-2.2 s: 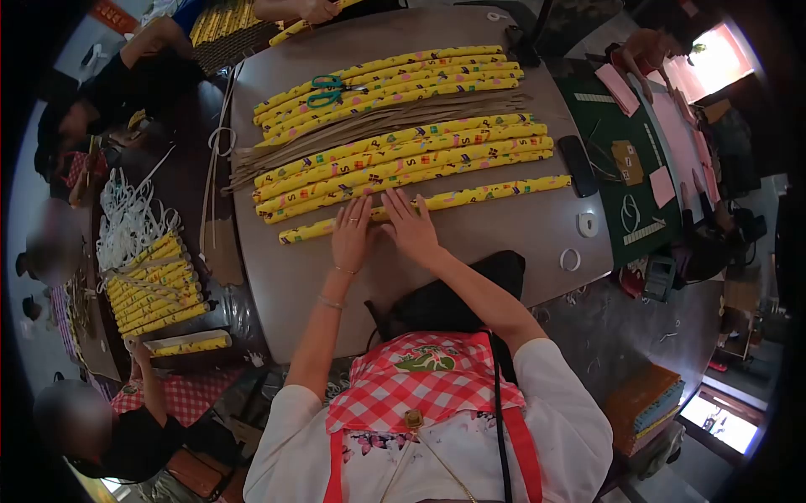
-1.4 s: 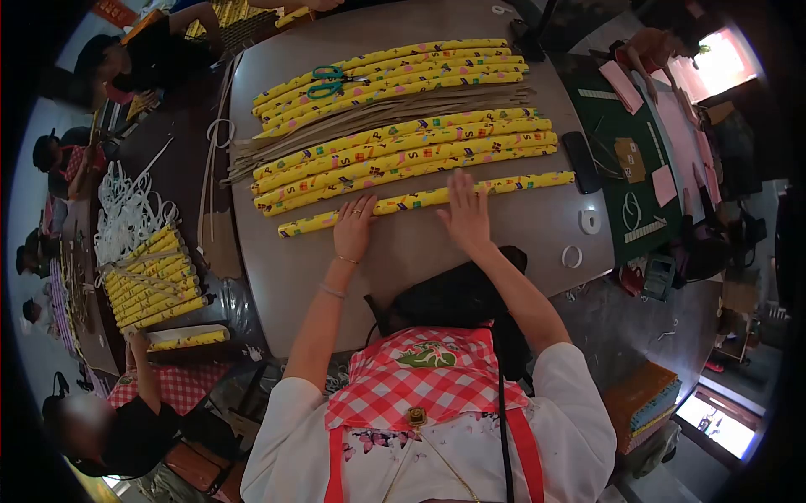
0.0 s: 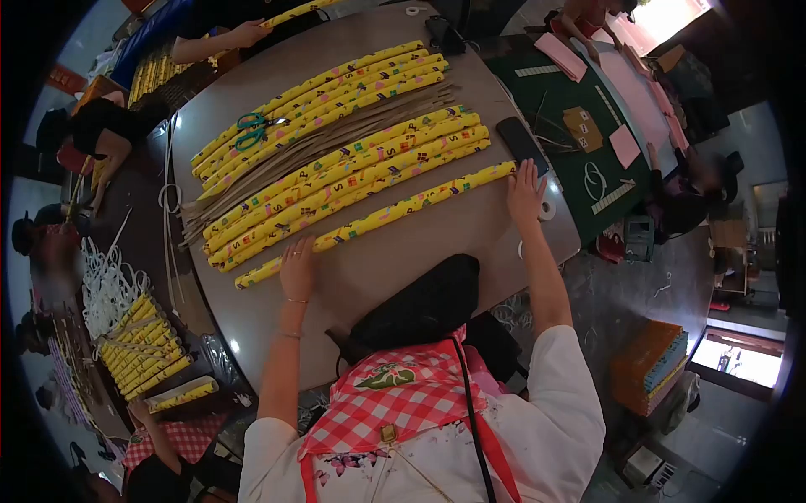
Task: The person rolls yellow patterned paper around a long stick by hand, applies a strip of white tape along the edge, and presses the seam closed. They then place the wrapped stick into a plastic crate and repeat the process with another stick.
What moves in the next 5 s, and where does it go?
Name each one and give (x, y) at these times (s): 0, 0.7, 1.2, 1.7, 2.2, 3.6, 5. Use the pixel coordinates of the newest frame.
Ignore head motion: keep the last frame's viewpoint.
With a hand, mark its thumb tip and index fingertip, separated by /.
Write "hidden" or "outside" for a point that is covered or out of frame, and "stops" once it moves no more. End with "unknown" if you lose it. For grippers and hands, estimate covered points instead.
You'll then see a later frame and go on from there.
yellow patterned paper-wrapped stick: (382, 218) (366, 229) (354, 233) (355, 234) (351, 241) (326, 219) (326, 215)
left hand: (312, 254)/(310, 234) (243, 295)/(235, 298) (249, 283)/(248, 291) (252, 284)/(249, 291) (245, 289)/(246, 294) (209, 284)/(213, 282) (255, 380)/(249, 377)
right hand: (510, 178)/(523, 162) (524, 173)/(525, 171) (516, 162)/(513, 170) (517, 163)/(515, 167) (517, 169)/(515, 171) (511, 137)/(505, 146) (526, 288)/(526, 279)

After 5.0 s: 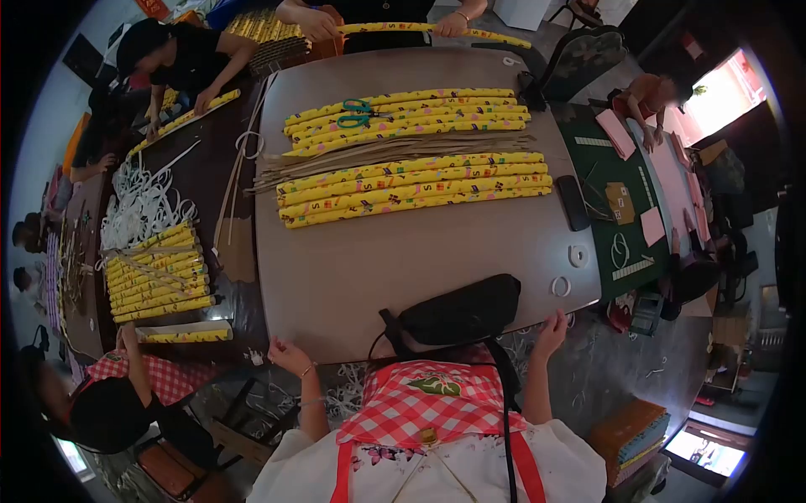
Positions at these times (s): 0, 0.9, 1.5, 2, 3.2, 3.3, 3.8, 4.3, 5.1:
yellow patterned stick with loose paper flap: hidden outside outside outside (387, 249) (410, 250) (414, 245) (423, 262) (432, 264)
left hand: (279, 339)/(273, 335) outside outside outside (489, 293)/(485, 284) (452, 289)/(451, 279) (386, 253)/(383, 240) (397, 274)/(392, 263) (399, 276)/(398, 265)
right hand: (554, 316)/(556, 309) (364, 377)/(354, 376) (340, 372)/(325, 374) (325, 425)/(309, 428) (473, 237)/(465, 230) (486, 238)/(478, 231) (492, 241)/(487, 229) (486, 260)/(483, 243) (488, 314)/(485, 284)

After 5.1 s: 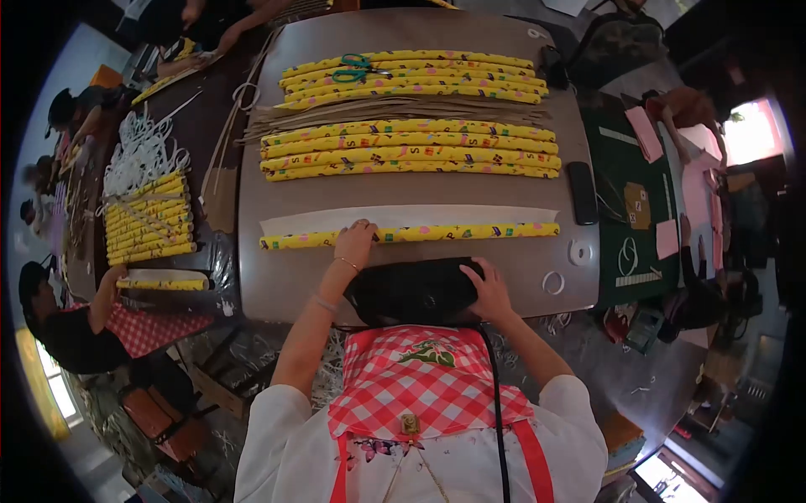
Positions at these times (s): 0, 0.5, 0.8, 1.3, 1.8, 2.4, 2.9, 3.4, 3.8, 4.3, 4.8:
yellow patterned stick with loose paper flap: (411, 234) (411, 235) (412, 239) (413, 239) (413, 242) (409, 250) (411, 249) (415, 248) stops
left hand: (373, 243)/(373, 231) (365, 239)/(374, 230) (367, 239)/(375, 235) (368, 253)/(375, 240) (372, 235)/(373, 229) (389, 218)/(380, 215) (389, 215)/(384, 201) (394, 226)/(392, 222) (395, 229)/(394, 226) (406, 238)/(405, 234) (395, 242)/(395, 238)
right hand: (464, 299)/(463, 266) (457, 293)/(459, 260) (476, 289)/(464, 255) (469, 248)/(461, 233) (430, 249)/(427, 234) (426, 257)/(423, 239) (425, 252)/(422, 237) (432, 250)/(430, 240) (434, 243)/(436, 234) (577, 264)/(585, 255) (582, 291)/(583, 286)

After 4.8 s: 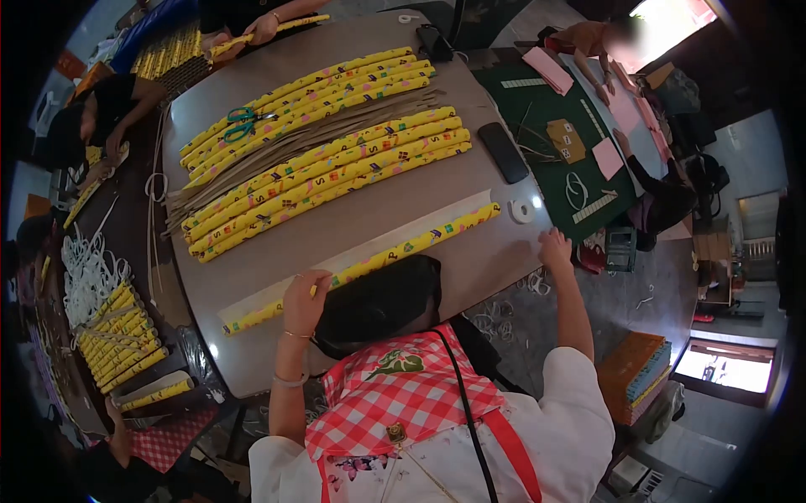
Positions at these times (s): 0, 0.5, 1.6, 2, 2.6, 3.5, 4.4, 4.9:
roll of white tape: (521, 210) (514, 199) (352, 322) (320, 291) (297, 276) stops
left hand: (330, 279)/(329, 275) (343, 285)/(342, 279) (295, 337)/(289, 332) (231, 338)/(227, 336) (221, 314)/(218, 317) stops
right hand: (540, 246)/(539, 240) (510, 215)/(515, 204) (358, 319)/(361, 330) (308, 301)/(324, 307) (281, 286)/(288, 281) (279, 282)/(290, 278) stops

